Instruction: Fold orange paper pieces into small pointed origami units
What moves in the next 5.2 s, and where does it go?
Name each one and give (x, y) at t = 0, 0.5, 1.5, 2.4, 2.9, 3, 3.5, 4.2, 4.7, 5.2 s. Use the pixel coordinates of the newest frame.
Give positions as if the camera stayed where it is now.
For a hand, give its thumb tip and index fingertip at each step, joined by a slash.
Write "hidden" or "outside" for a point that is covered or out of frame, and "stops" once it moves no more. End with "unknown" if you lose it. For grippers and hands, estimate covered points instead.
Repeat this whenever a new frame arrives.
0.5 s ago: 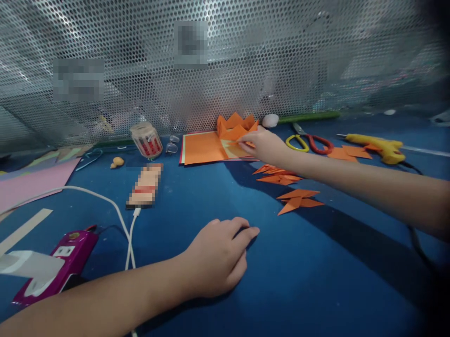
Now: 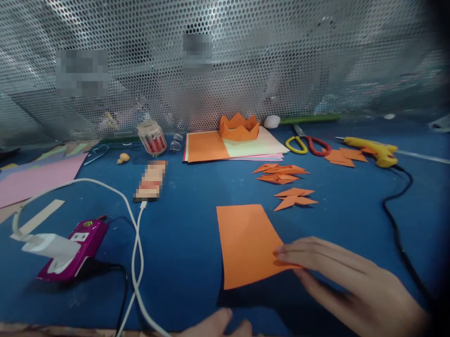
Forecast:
orange paper sheet: (250, 243) (256, 248) (252, 239) (255, 240) (256, 242) (255, 243) (257, 242) (262, 245) (267, 243) (251, 239)
right hand: (296, 267)/(276, 266) (291, 248)/(288, 257) (277, 244)/(263, 244) (278, 243)/(264, 242) (260, 254)/(264, 240) (263, 256)/(262, 241) (299, 260)/(280, 251) (249, 263)/(231, 217) (246, 242)/(242, 233) (254, 228)/(255, 241)

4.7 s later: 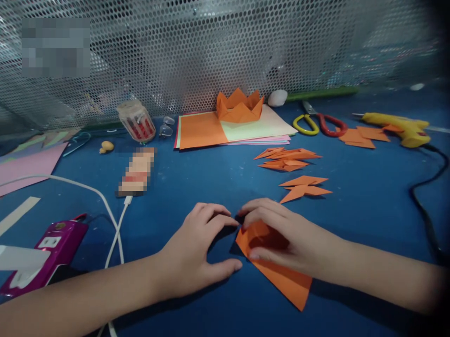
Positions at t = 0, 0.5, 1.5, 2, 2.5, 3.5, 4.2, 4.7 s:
orange paper sheet: (273, 257) (252, 269) (244, 248) stops
left hand: (238, 261)/(239, 227) (247, 242)/(233, 244) (222, 226)/(240, 209) (222, 229)/(238, 209) (223, 230)/(239, 210) (222, 231)/(240, 211) (223, 232)/(240, 214) (222, 235)/(244, 218)
right hand: (245, 246)/(239, 234) (255, 239)/(257, 248) (263, 208)/(244, 212) (267, 212)/(240, 211) (278, 221)/(241, 212) (276, 224)/(240, 212) (280, 224)/(243, 211) (285, 223)/(246, 214)

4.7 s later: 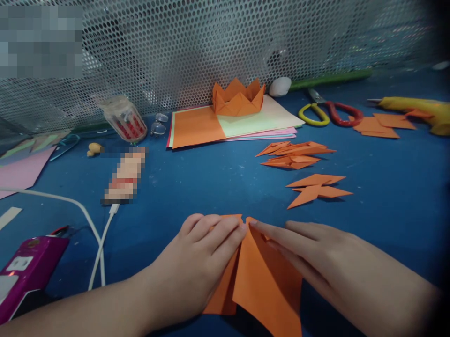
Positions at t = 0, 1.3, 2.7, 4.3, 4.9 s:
orange paper sheet: (249, 268) (244, 246) (245, 247) (215, 232) (231, 261)
orange paper half-sheet: hidden hidden hidden (288, 189) (262, 125)
left hand: (219, 252)/(245, 230) (230, 258)/(235, 226) (234, 270)/(243, 239) (235, 311)/(256, 278) (234, 268)/(227, 220)
right hand: (297, 236)/(248, 224) (272, 228)/(244, 229) (277, 230)/(245, 228) (297, 189)/(271, 177) (251, 137)/(257, 117)

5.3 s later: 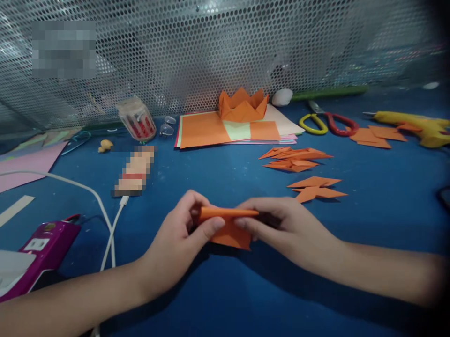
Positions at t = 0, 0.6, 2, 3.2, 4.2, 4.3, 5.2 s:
orange paper sheet: (228, 226) (238, 226) (250, 270) (222, 232) (235, 235) (241, 238) (245, 255)
left hand: (228, 216)/(215, 218) (241, 213)/(226, 237) (237, 242)/(212, 255) (191, 197)/(194, 222) (237, 236)/(221, 216) (233, 236)/(215, 219) (238, 234)/(230, 230)
right hand: (232, 222)/(229, 230) (221, 214)/(238, 223) (227, 241)/(225, 264) (242, 218)/(260, 221) (237, 233)/(224, 226) (244, 211)/(229, 220) (225, 220)/(224, 217)

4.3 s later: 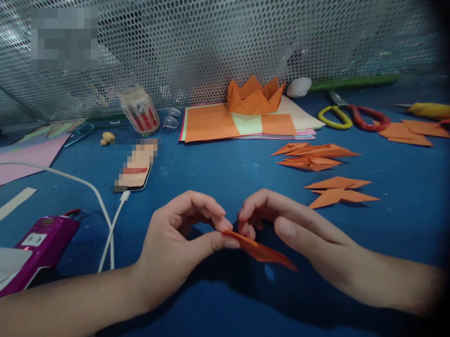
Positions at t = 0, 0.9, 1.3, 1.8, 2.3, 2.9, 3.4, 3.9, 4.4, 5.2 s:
orange paper sheet: (257, 250) (262, 271) (248, 257) (253, 259) (239, 229) (245, 222) (240, 209) (225, 215) (241, 219) (239, 216)
small orange paper square: hidden hidden hidden hidden hidden hidden hidden (276, 187) (274, 276) (274, 276)
left hand: (246, 245)/(226, 226) (252, 243)/(244, 240) (243, 231)/(246, 234) (241, 229)/(237, 236) (242, 223)/(207, 221) (251, 238)/(229, 203) (246, 217)/(225, 205) (237, 217)/(214, 186) (239, 230)/(244, 234) (241, 228)/(225, 212)
right hand: (266, 220)/(240, 226) (237, 227)/(233, 221) (233, 237)/(240, 234) (236, 235)/(254, 239) (241, 213)/(271, 228) (255, 197)/(280, 218) (255, 208)/(249, 212) (261, 188)/(269, 200) (248, 215)/(240, 205) (246, 231)/(262, 231)

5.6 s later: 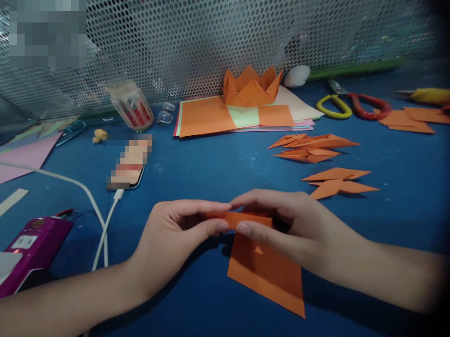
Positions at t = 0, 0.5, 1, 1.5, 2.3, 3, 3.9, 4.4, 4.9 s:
orange paper sheet: (237, 221) (236, 220) (244, 230) (244, 230) (234, 223) (237, 228) (244, 243) (255, 249) (258, 251)
left hand: (233, 219)/(231, 209) (236, 223)/(235, 208) (234, 234)/(247, 218) (227, 232)/(249, 221) (225, 216)/(227, 205) (241, 229)/(239, 214) (228, 228)/(239, 205) (241, 261)/(237, 236) (222, 235)/(232, 246)
right hand: (231, 222)/(224, 218) (237, 220)/(224, 215) (229, 234)/(260, 250) (235, 235)/(260, 250) (251, 225)/(233, 234) (233, 236)/(234, 230) (242, 217)/(236, 217) (254, 218)/(242, 233) (258, 234)/(245, 243)

